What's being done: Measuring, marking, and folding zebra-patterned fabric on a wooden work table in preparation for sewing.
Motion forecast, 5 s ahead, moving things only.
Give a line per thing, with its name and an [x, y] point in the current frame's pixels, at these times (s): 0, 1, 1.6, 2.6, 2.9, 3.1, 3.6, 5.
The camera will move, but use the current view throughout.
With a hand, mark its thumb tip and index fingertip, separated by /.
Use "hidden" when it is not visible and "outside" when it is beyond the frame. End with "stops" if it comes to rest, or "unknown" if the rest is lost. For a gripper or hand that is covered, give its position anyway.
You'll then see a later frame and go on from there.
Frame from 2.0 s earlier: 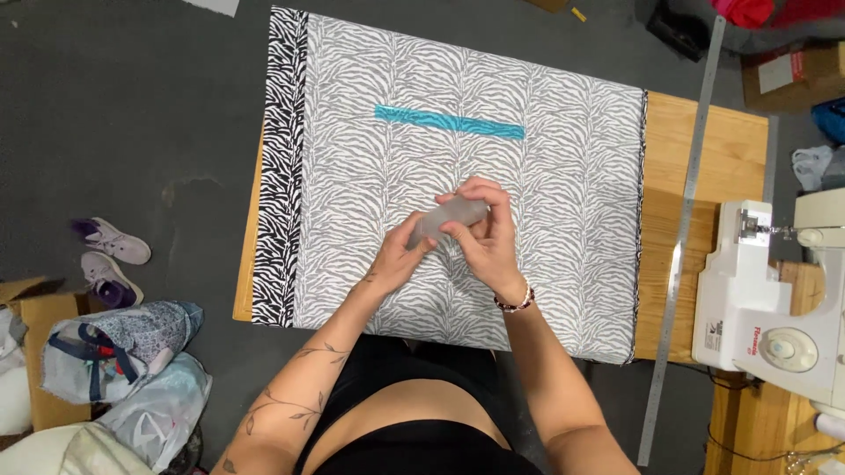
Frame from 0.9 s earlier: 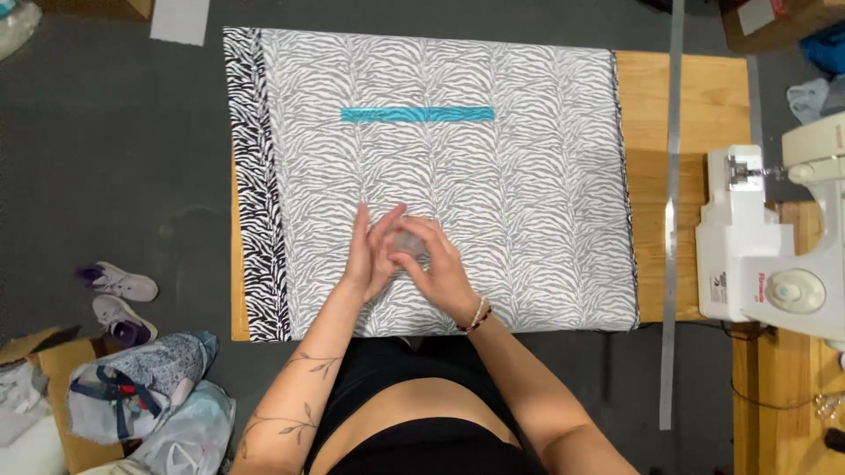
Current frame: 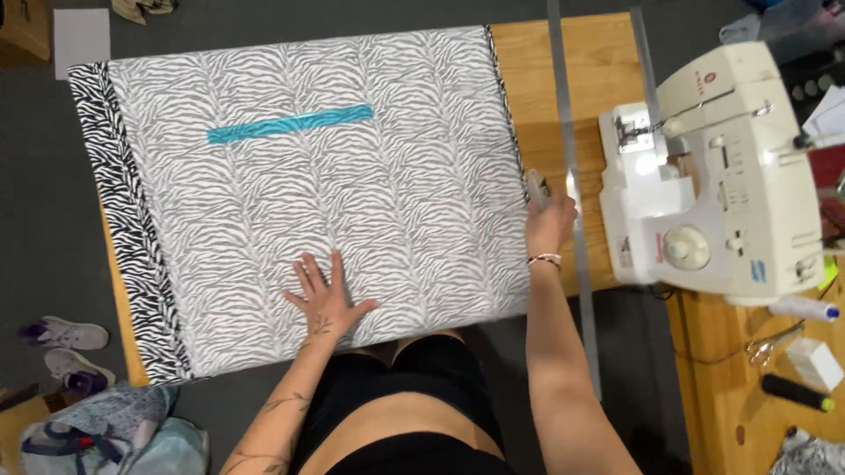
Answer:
small translucent plastic case: [536, 189] [550, 201] stops
teal plastic ruler: [291, 124] [291, 124] [291, 125] [343, 203] [344, 203] [366, 199] [381, 212] [373, 180]
left hand: [378, 304]/[335, 253] [393, 260]/[344, 225] [386, 144]/[350, 110] [389, 234]/[378, 222] [392, 227]/[358, 205] [410, 235]/[383, 208] [427, 279]/[387, 239] [410, 345]/[398, 271]
right hand: [534, 205]/[555, 187] [518, 280]/[520, 280] [506, 226]/[500, 217] [388, 138]/[388, 141] [380, 141]/[380, 132] [366, 143]/[368, 132] [402, 167]/[398, 159] [393, 240]/[404, 207]

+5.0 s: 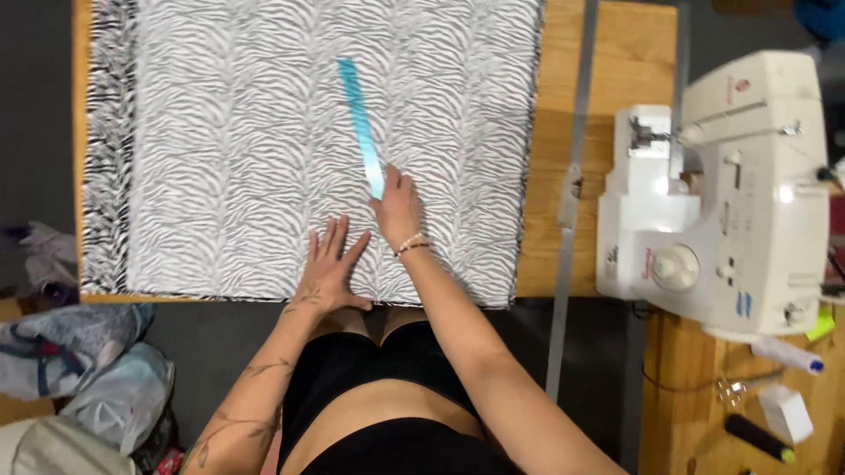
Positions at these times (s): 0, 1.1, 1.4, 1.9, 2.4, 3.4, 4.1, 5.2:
teal plastic ruler: [362, 132] [533, 161] [505, 177] stops
zebra-print fabric with bold stripes: [310, 142] [275, 175] [245, 178] [143, 237] [49, 274] [240, 107] [201, 114] [225, 181]
left hand: [370, 311]/[370, 233] [300, 316]/[305, 287] [221, 333]/[238, 325] [85, 452]/[116, 408] outside [62, 127]/[4, 109] [132, 205]/[146, 202] [119, 105]/[116, 92]
right hand: [373, 201]/[390, 168] [487, 227]/[506, 221] [452, 240]/[468, 234] [383, 336]/[394, 325] [315, 433]/[321, 430] [438, 179]/[455, 175] [281, 248]/[256, 224] [306, 120]/[310, 105]

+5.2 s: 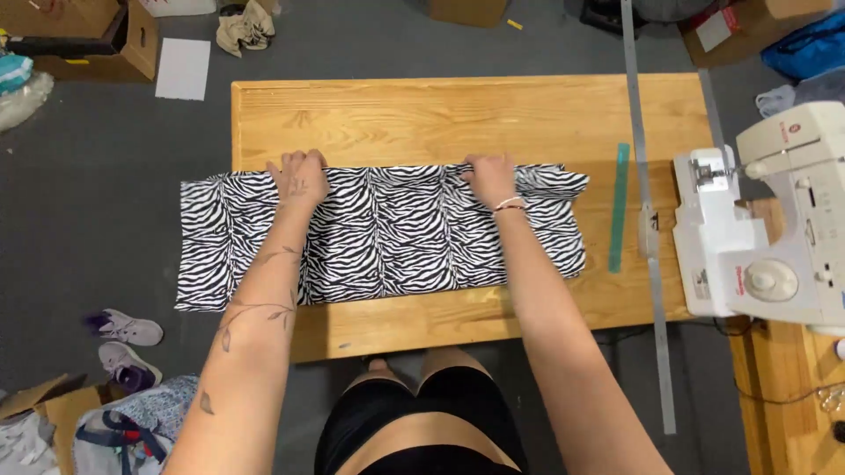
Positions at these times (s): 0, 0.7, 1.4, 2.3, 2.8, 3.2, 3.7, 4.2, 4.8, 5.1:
zebra-print fabric with bold stripes: [383, 234] [380, 233] [387, 249] [398, 249] [409, 261] [485, 258] [585, 361] [802, 445] outside outside
left hand: [322, 178]/[320, 167] [218, 260]/[210, 286] [405, 348]/[398, 306] [316, 288]/[284, 266] [361, 359]/[352, 358] [390, 363]/[391, 350] [545, 385]/[535, 343] [776, 471]/[770, 441] outside outside
right hand: [463, 175]/[465, 163] [341, 278]/[349, 237] [403, 228]/[400, 220] [425, 323]/[423, 327] [441, 292]/[454, 288] [517, 329]/[519, 304] outside outside outside outside

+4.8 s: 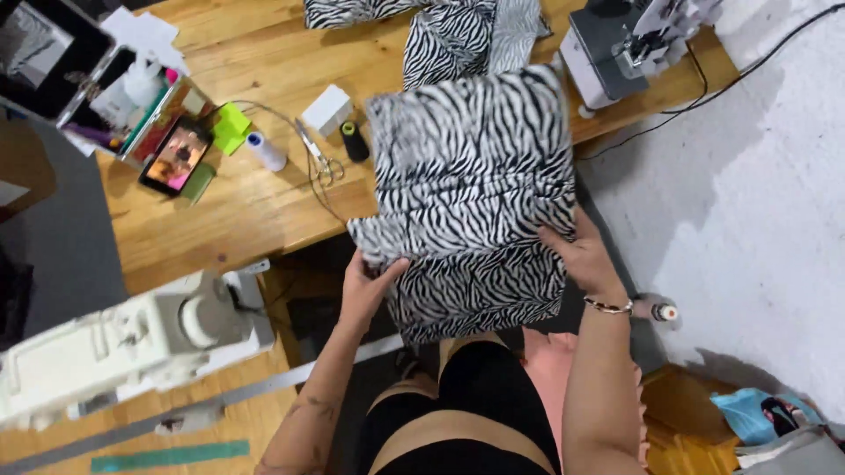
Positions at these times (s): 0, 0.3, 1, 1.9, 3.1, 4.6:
zebra-print fabric with bold stripes: [469, 208] [522, 133] [552, 121] [477, 91] stops
zebra-print fabric: [449, 33] [449, 33] outside outside outside outside
left hand: [409, 259]/[375, 232] [428, 138]/[411, 112] [468, 54]/[483, 13] outside outside outside
right hand: [542, 230]/[546, 199] [598, 127]/[605, 91] [634, 100]/[640, 64] [560, 27]/outside outside outside

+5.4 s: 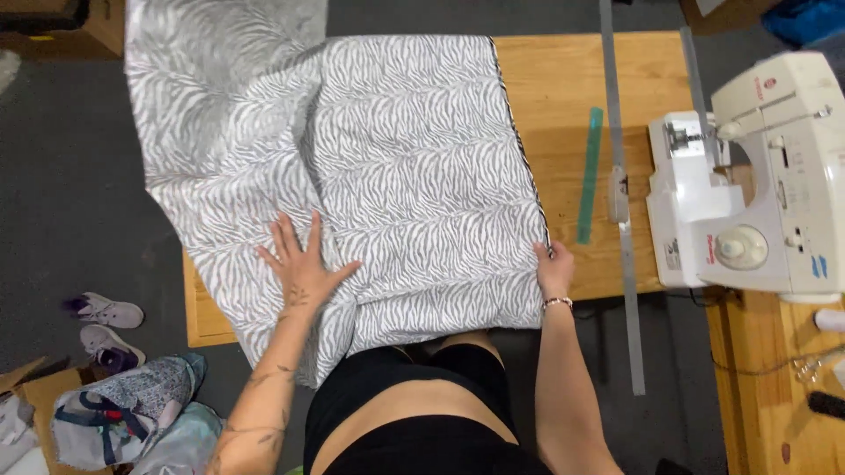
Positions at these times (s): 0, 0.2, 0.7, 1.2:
zebra-print fabric: [337, 191] [338, 190] [372, 178] [385, 214]
left hand: [356, 262]/[313, 212] [332, 257]/[295, 204] [379, 252]/[376, 211] [455, 352]/[438, 283]
right hand: [537, 243]/[541, 243] [540, 246]/[543, 246] [531, 306]/[541, 287] [553, 318]/[558, 315]

